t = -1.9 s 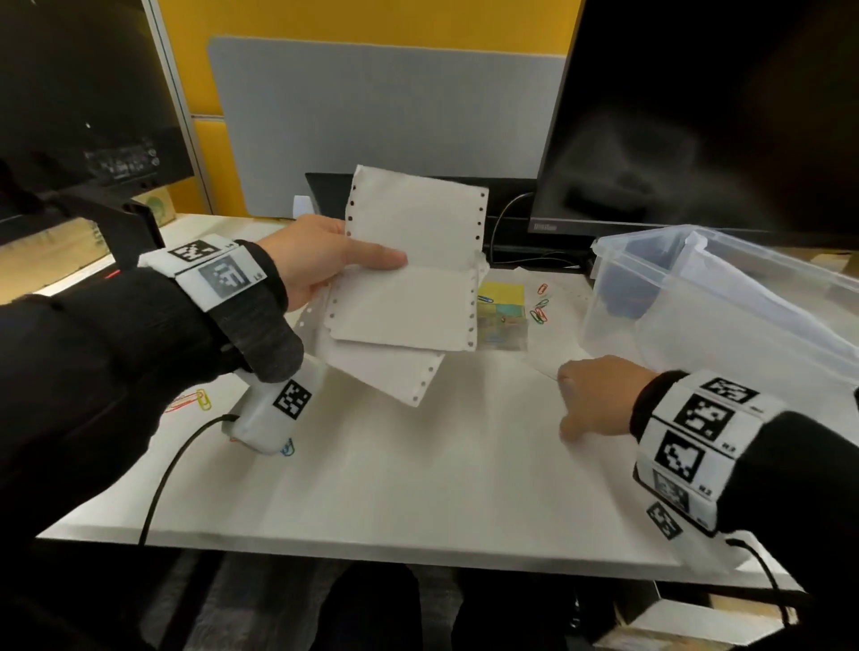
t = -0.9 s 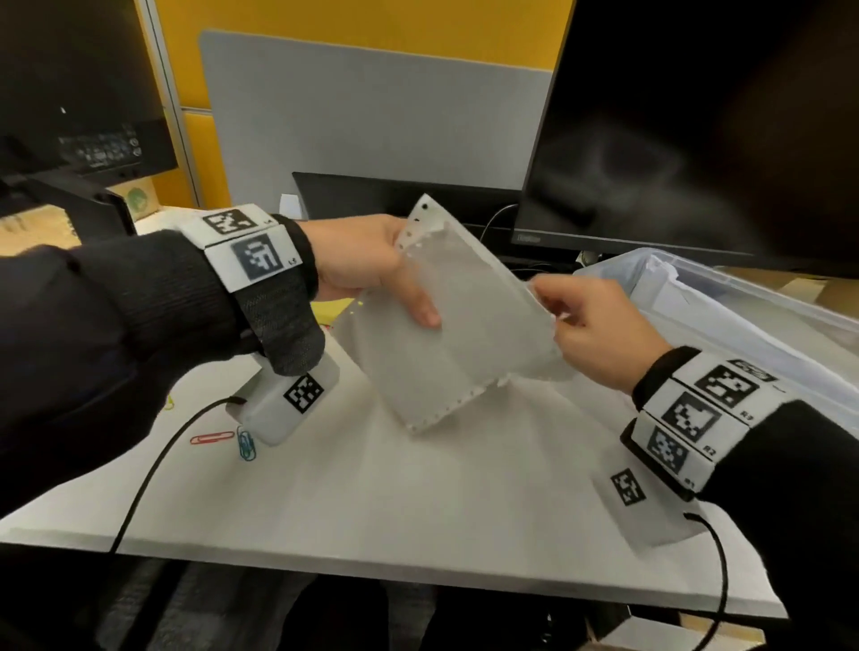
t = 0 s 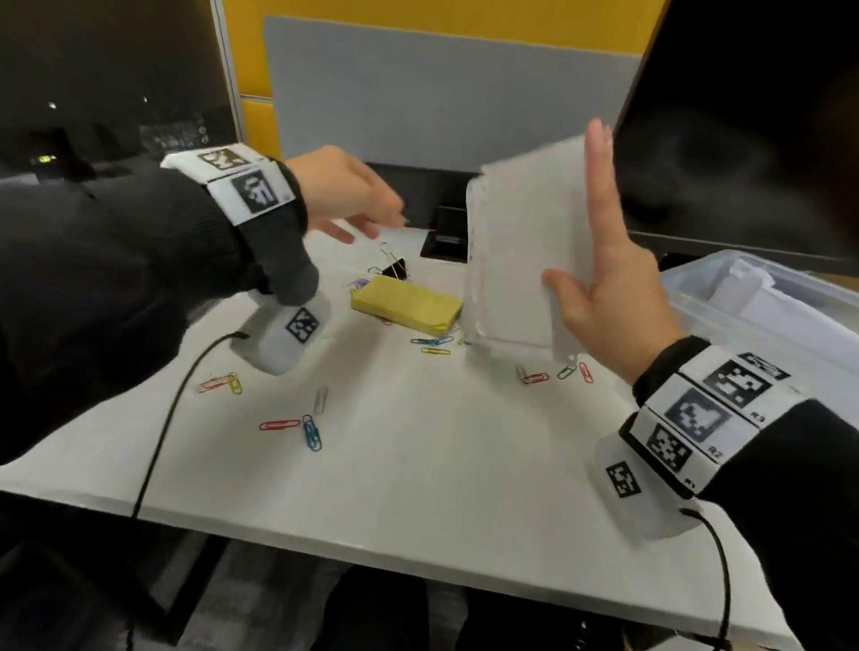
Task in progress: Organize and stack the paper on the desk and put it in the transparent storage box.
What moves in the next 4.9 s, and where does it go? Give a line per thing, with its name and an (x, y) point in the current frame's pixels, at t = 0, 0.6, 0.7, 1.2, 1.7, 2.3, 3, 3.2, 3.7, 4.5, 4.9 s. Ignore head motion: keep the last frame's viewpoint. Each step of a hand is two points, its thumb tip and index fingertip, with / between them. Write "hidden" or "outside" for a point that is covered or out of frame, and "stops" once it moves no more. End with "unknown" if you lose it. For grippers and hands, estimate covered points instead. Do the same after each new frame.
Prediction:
stack of white perforated paper: (530, 248) (507, 272) (512, 273) (513, 282) (513, 280) (519, 271) (496, 264) (501, 259) (494, 255) (405, 185) (391, 197)
left hand: (405, 220)/(405, 211) (320, 300)/(295, 282) (335, 305)/(312, 282) (355, 316)/(320, 284) (363, 337)/(332, 306) (354, 321)/(346, 292) (441, 230)/(457, 225) (464, 241)/(475, 214) (450, 229)/(472, 212) (376, 184)/(362, 165) (357, 187)/(353, 178)
right hand: (551, 268)/(593, 125) (527, 290)/(499, 248) (531, 291)/(504, 247) (529, 295)/(505, 253) (517, 293)/(505, 245) (517, 266)/(515, 232) (499, 268)/(530, 228) (518, 276)/(551, 224) (552, 241)/(562, 213) (552, 342)/(560, 344) (547, 346)/(563, 331)

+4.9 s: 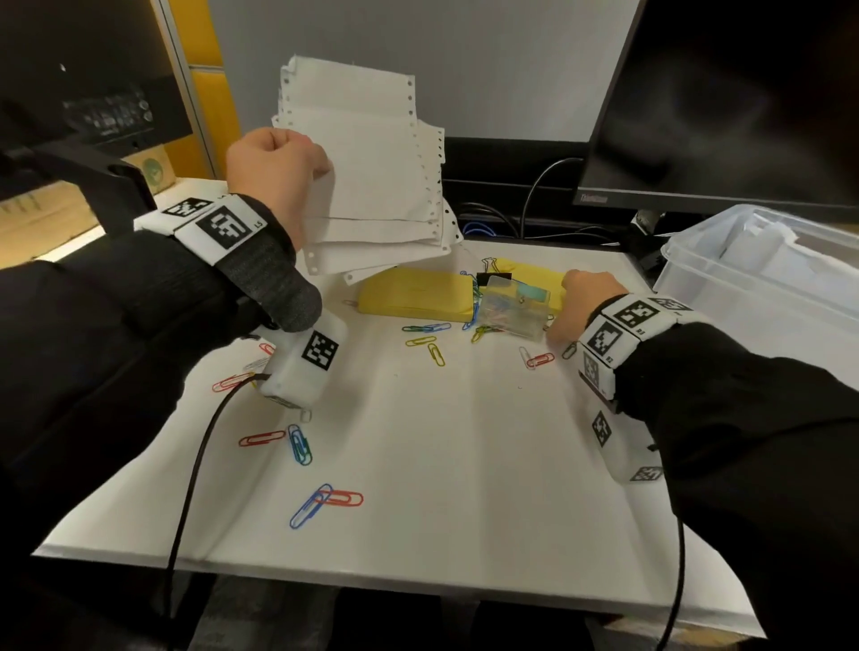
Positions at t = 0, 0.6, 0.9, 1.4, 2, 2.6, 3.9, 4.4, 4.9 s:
stack of white perforated paper: (366, 168) (389, 187) (405, 158) (504, 186) (493, 183) (494, 309) hidden hidden (765, 324)
left hand: (327, 159)/(321, 148) (347, 176)/(362, 153) (362, 149)/(397, 133) (515, 170)/(497, 177) (466, 206)/(439, 134) (484, 174)/(482, 209) unknown
right hand: (550, 324)/(565, 305) (553, 306)/(545, 274) (546, 280)/(527, 257) (548, 144)/outside (522, 248)/(584, 167) (530, 273)/(588, 196) unknown

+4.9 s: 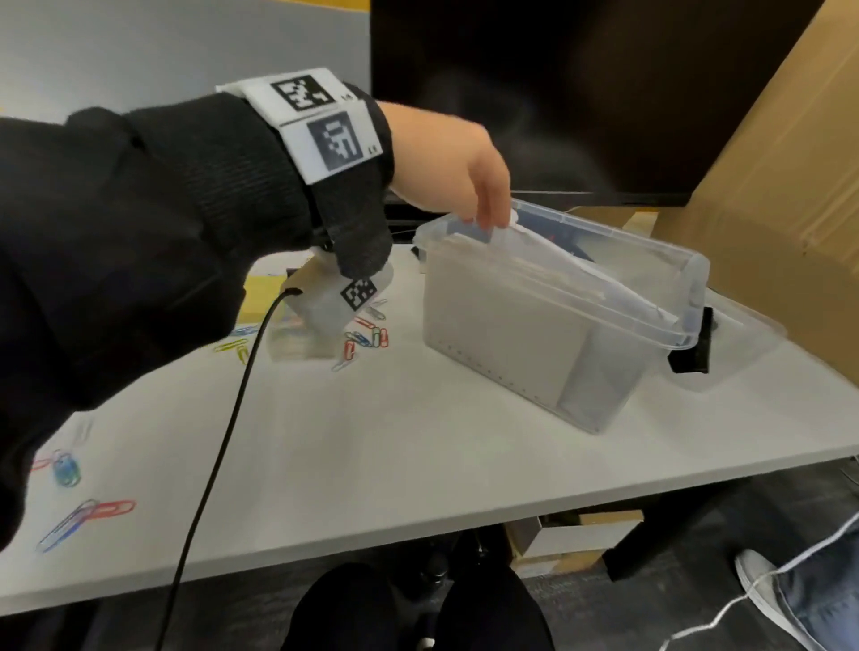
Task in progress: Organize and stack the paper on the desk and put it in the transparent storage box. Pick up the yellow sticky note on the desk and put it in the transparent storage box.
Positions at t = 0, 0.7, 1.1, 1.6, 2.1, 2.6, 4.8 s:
yellow sticky note pad: (347, 285) (347, 285) (347, 285) (347, 285) (329, 279) (340, 281) hidden
small clear plastic case: (303, 341) (303, 341) (303, 341) (287, 329) (248, 359) stops
linked blue and red paper clips: (83, 519) (87, 516) (196, 406) (200, 392) stops
linked red and yellow paper clips: hidden hidden hidden (75, 426) (174, 368) stops

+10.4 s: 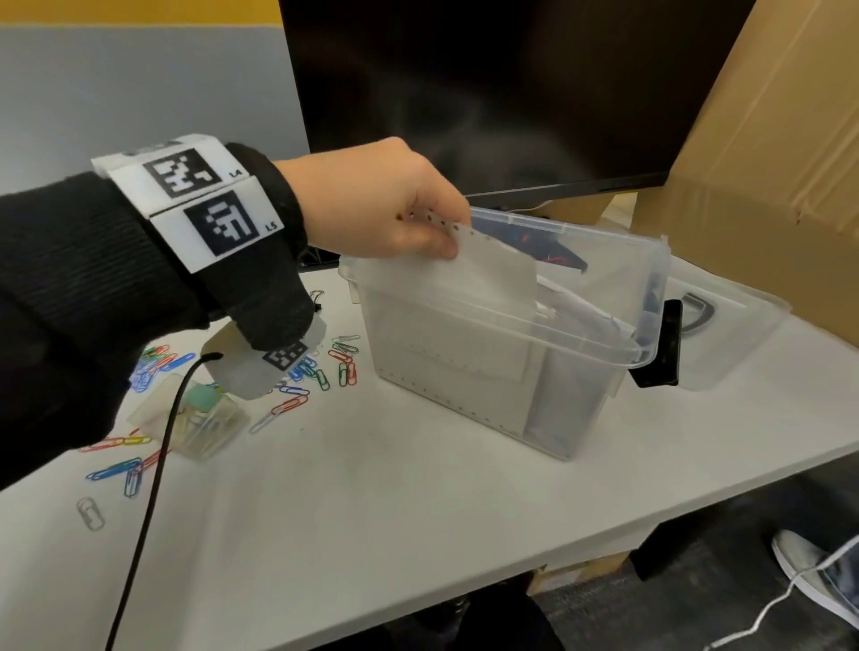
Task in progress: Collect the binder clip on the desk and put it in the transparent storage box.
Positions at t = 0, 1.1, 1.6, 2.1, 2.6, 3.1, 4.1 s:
black binder clip: (122, 326) (122, 326) (122, 326) (122, 326) (124, 318) (137, 322) (182, 324)
black binder clip: (305, 307) (305, 307) (305, 307) (305, 307) hidden hidden (222, 303)

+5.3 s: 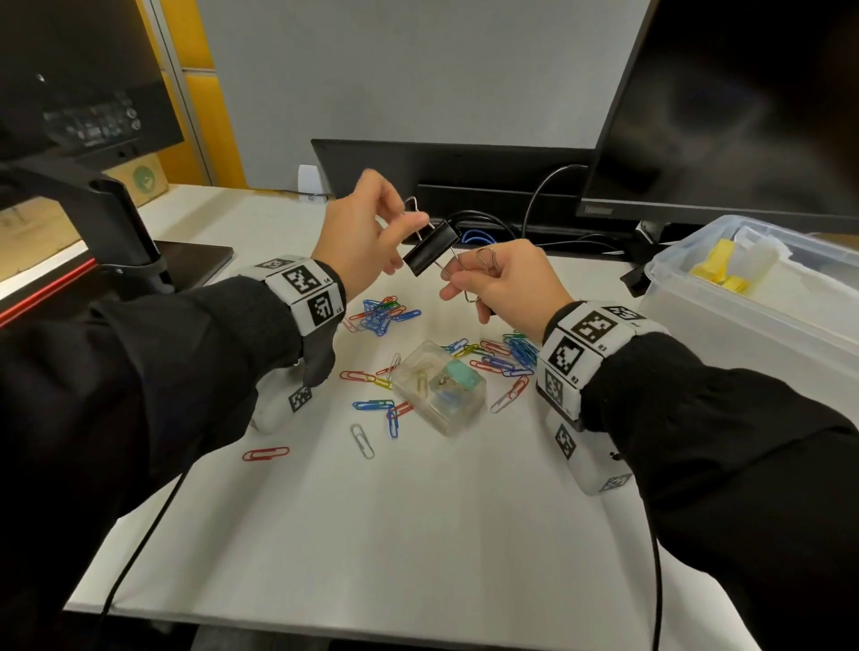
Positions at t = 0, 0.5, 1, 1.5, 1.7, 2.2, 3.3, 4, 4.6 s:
black binder clip: (431, 248) (431, 271) (448, 295) (432, 242) (433, 246) (425, 266) (375, 204) (569, 233) (800, 255)
black binder clip: (483, 285) (484, 294) (486, 304) (487, 314) (479, 312) (460, 306) (485, 246) (610, 261) outside
left hand: (424, 203)/(401, 201) (471, 296)/(440, 277) (475, 327)/(472, 294) (459, 251)/(457, 217) (453, 252)/(465, 228) (468, 277)/(462, 255) (413, 188)/(395, 182) (594, 188)/(573, 210) outside
right hand: (456, 272)/(442, 271) (452, 288)/(440, 288) (441, 312)/(427, 276) (446, 284)/(441, 302) (459, 303)/(458, 266) (457, 288)/(454, 271) (498, 246)/(493, 222) (622, 228)/(592, 216) outside

